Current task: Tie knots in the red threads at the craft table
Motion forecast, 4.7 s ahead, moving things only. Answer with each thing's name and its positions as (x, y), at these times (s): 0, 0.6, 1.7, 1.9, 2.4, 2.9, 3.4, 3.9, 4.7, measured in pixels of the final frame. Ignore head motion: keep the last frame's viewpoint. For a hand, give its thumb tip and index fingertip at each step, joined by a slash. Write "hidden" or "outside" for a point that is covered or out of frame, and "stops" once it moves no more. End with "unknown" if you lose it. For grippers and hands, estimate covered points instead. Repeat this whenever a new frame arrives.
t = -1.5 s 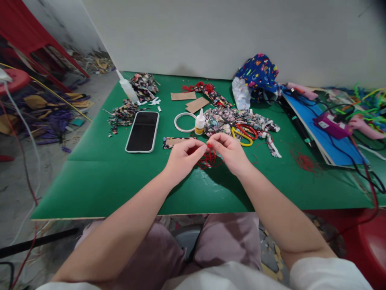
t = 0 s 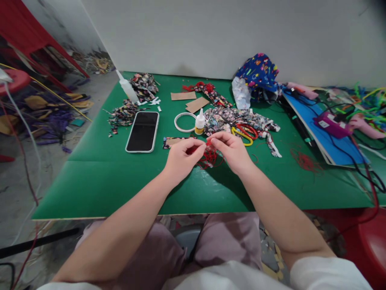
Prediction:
right hand: (211, 139)/(208, 140) (210, 141)/(207, 141) (210, 141)/(210, 143) (212, 139)/(209, 141) (214, 137)/(211, 139) (205, 148)/(204, 142) (206, 146)/(205, 141) (208, 142)/(207, 143) (225, 129)/(226, 132)

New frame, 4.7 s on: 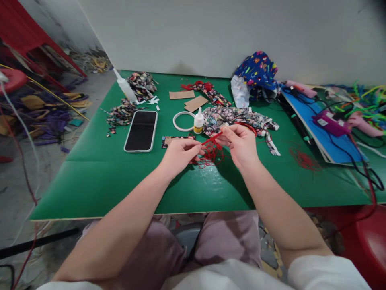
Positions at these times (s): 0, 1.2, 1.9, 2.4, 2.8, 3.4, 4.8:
bundle of red threads: (210, 151) (207, 151) (206, 152) (202, 149) (207, 150) stops
left hand: (204, 146)/(205, 148) (151, 131)/(144, 122) (186, 146)/(177, 145) (192, 156)/(189, 145) (197, 158)/(191, 148) (197, 160)/(188, 158) unknown
right hand: (224, 128)/(224, 131) (232, 123)/(233, 125) (231, 126)/(233, 127) (253, 110)/(249, 114) (235, 121)/(233, 123) (231, 122)/(230, 126) (227, 127)/(226, 129)

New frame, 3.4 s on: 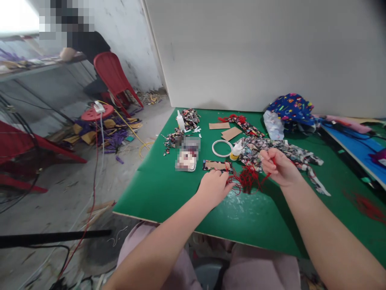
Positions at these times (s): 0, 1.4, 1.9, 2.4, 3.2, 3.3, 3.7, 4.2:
right hand: (273, 156)/(270, 158) (269, 160)/(266, 161) (268, 159)/(265, 161) (269, 156)/(267, 159) (251, 182)/(251, 185) (251, 183)/(251, 185) (251, 187)/(251, 188) (251, 184)/(250, 185)

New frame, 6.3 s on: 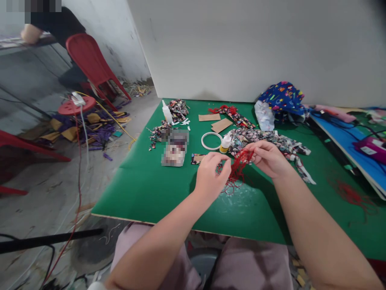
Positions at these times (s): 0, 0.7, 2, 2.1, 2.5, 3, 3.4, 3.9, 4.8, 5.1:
bundle of red threads: (238, 168) (234, 172) (231, 175) (231, 175) (231, 176) (229, 177) (230, 177) (230, 176) (226, 179) (225, 180)
left hand: (229, 162)/(232, 163) (227, 160)/(231, 165) (233, 164)/(237, 156) (232, 165)/(236, 157) (228, 166)/(235, 164) (225, 165)/(231, 162) (228, 166)/(231, 165) (226, 165)/(230, 165) (223, 157)/(221, 153) (219, 156)/(217, 149)
right hand: (253, 150)/(252, 150) (247, 156)/(245, 156) (241, 162)/(239, 162) (241, 162)/(240, 162) (240, 164)/(238, 164) (237, 170)/(236, 170) (239, 168)/(237, 168) (238, 168)/(236, 167) (232, 175)/(230, 176) (231, 181)/(228, 182)

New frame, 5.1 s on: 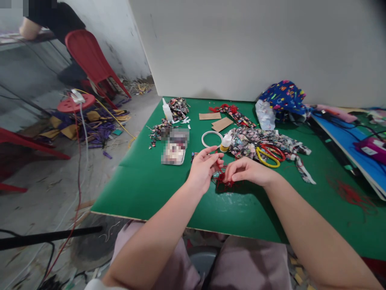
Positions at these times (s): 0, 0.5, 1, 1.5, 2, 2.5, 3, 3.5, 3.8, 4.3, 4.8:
bundle of red threads: (225, 179) (226, 177) (229, 172) (229, 173) (229, 173) (229, 173) (229, 173) (228, 174) stops
left hand: (219, 155)/(217, 148) (219, 153)/(217, 143) (222, 157)/(221, 140) (221, 157)/(221, 142) (222, 159)/(223, 143) (224, 161)/(225, 143) (225, 162)/(228, 147) (226, 159)/(230, 152) (225, 156)/(228, 155) (228, 161)/(228, 160) (203, 146)/(193, 163)
right hand: (231, 180)/(228, 181) (230, 172)/(229, 172) (229, 158)/(227, 159) (227, 160)/(225, 161) (229, 160)/(228, 158) (229, 159)/(229, 158) (229, 160)/(229, 159) (228, 160)/(227, 159) (227, 163)/(226, 162) (224, 168)/(223, 166) (224, 166)/(223, 165)

